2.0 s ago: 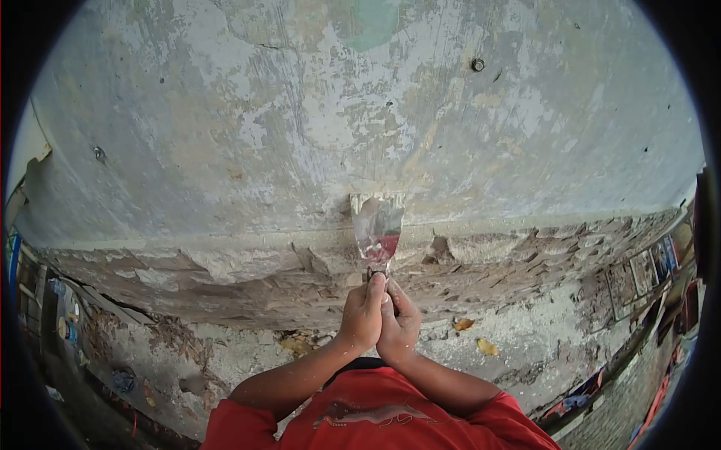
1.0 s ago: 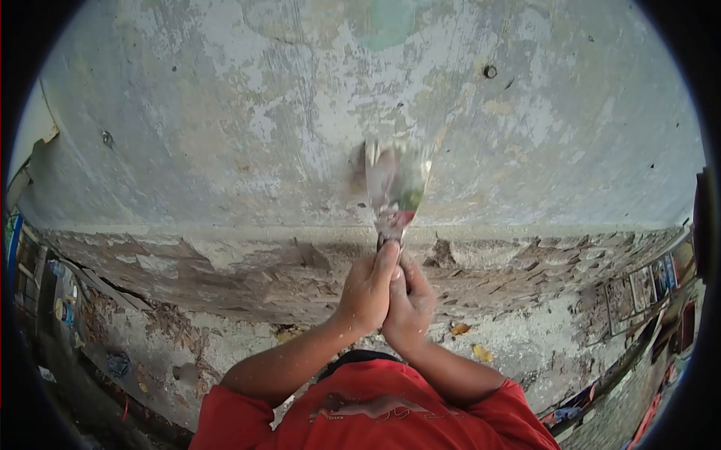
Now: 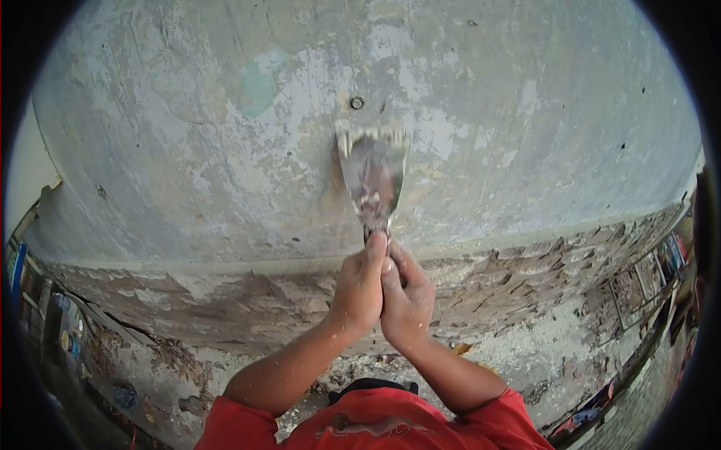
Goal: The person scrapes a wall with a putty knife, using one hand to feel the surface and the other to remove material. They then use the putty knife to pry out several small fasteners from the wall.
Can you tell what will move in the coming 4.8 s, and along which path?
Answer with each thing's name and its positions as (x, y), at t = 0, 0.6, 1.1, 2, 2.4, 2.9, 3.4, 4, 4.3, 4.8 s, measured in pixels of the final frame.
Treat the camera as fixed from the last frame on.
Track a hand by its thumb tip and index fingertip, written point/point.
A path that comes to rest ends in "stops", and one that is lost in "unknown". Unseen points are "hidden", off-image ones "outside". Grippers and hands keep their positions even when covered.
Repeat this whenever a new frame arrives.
metal putty knife with dark red handle: (375, 214) (450, 223) (490, 185) outside hidden hidden hidden hidden (670, 85) hidden
left hand: (372, 239)/(387, 277) (450, 236)/(465, 259) (493, 206)/(488, 224) (434, 320)/(432, 292) (410, 341)/(402, 314) (427, 350)/(415, 323) (487, 329)/(476, 302) (599, 108)/(608, 54) unknown
right hand: (379, 267)/(379, 244) (455, 266)/(455, 238) (485, 264)/(515, 213) outside unknown

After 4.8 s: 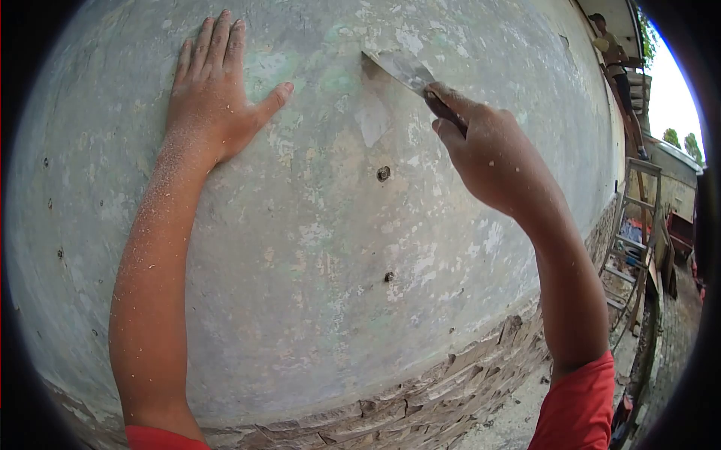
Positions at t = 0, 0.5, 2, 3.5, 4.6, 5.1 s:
metal putty knife with dark red handle: (426, 90) (421, 43) (565, 94) (541, 26) (532, 18) (535, 13)
right hand: (442, 107)/(438, 79) (441, 78)/(433, 64) (574, 103)/(564, 94) (543, 29)/(553, 40) (538, 22)/(542, 31) (538, 21)/(548, 32)

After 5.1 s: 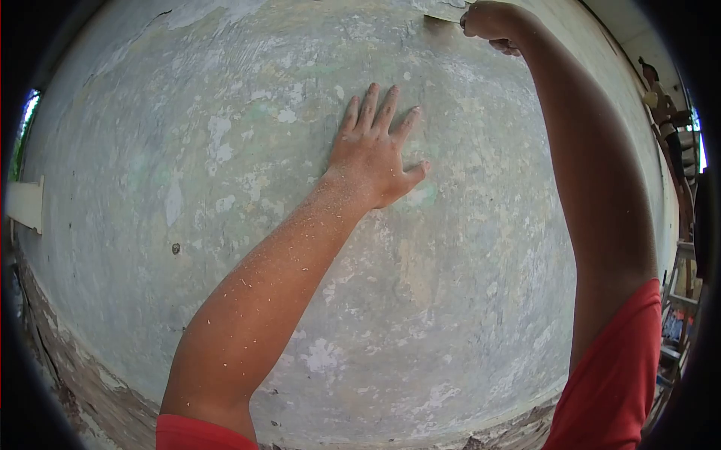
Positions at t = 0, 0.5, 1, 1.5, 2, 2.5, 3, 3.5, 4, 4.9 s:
metal putty knife with dark red handle: (461, 22) (471, 40) (515, 85) (572, 351) (570, 367) (562, 316) (595, 208) (602, 192) (599, 157) (616, 177)
right hand: (473, 34)/(492, 46) (485, 48)/(493, 54) (531, 106)/(526, 102) (571, 371)/(575, 350) (571, 385)/(572, 374) (585, 386)/(588, 371) (601, 401)/(601, 395) (605, 393)/(604, 387) (611, 254)/(619, 233) unknown

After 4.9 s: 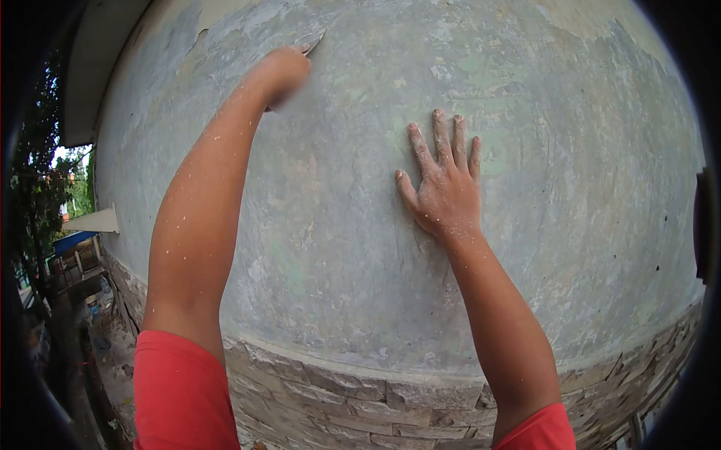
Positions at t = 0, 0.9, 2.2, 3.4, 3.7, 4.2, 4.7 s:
metal putty knife with dark red handle: (306, 52) (310, 54) (503, 80) (556, 70) (578, 71) (633, 116) (636, 125)
left hand: (306, 65)/(307, 52) (305, 72)/(313, 53) (523, 105)/(494, 69) (509, 115)/(477, 65) (514, 137)/(490, 85) (560, 200)/(543, 147) (560, 211)/(542, 150)

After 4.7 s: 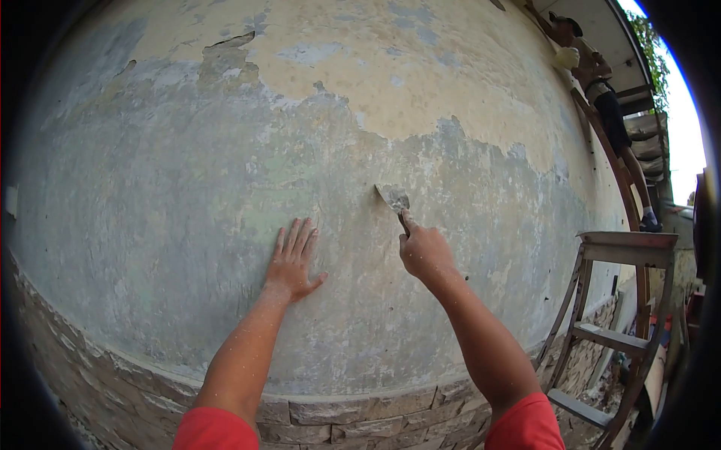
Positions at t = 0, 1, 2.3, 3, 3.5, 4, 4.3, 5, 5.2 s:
metal putty knife with dark red handle: (401, 210) (392, 184) (438, 181) (485, 167) (481, 172) (455, 215) (422, 226) (303, 193) (281, 228)
left hand: (325, 272)/(313, 229) (322, 260)/(311, 216) (376, 251)/(358, 211) (370, 249)/(357, 210) unknown
right hand: (407, 231)/(407, 208) (394, 201)/(400, 181) (449, 203)/(444, 187) (492, 185)/(486, 176) (491, 186)/(484, 177) (459, 236)/(458, 214) (428, 248)/(426, 224) (300, 221)/(310, 196) (281, 251)/(289, 226)

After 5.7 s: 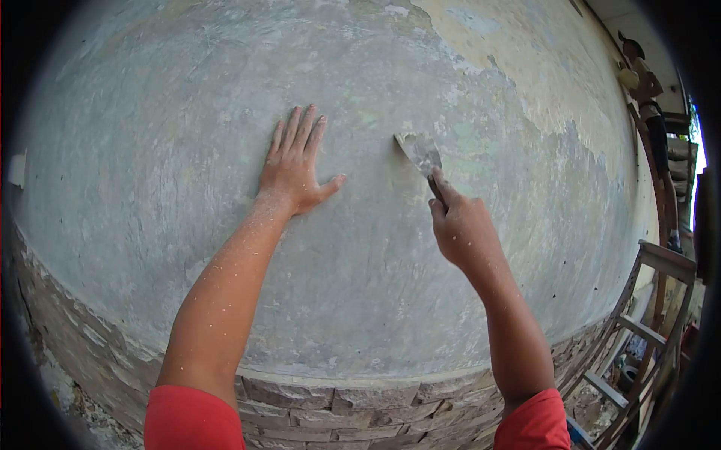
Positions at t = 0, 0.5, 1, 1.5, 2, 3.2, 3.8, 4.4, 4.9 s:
metal putty knife with dark red handle: (430, 172) (322, 194) (180, 315) (105, 266) (80, 242) (47, 204) (42, 192) (39, 182) (39, 195)
left hand: (334, 176)/(321, 116) (287, 249)/(285, 206) (185, 336)/(195, 343) (102, 284)/(108, 304) (77, 257)/(83, 271) (44, 215)/(46, 226) (39, 204)/(42, 214) (38, 196)/(38, 183) (37, 206)/(41, 191)
right hand: (436, 198)/(435, 170) (322, 233)/(336, 198) (182, 362)/(185, 344) (172, 416)/(175, 408) (125, 385)/(126, 380) (71, 311)/(74, 312) (50, 233)/(49, 214) (54, 219)/(54, 203) (51, 207)/(51, 190)

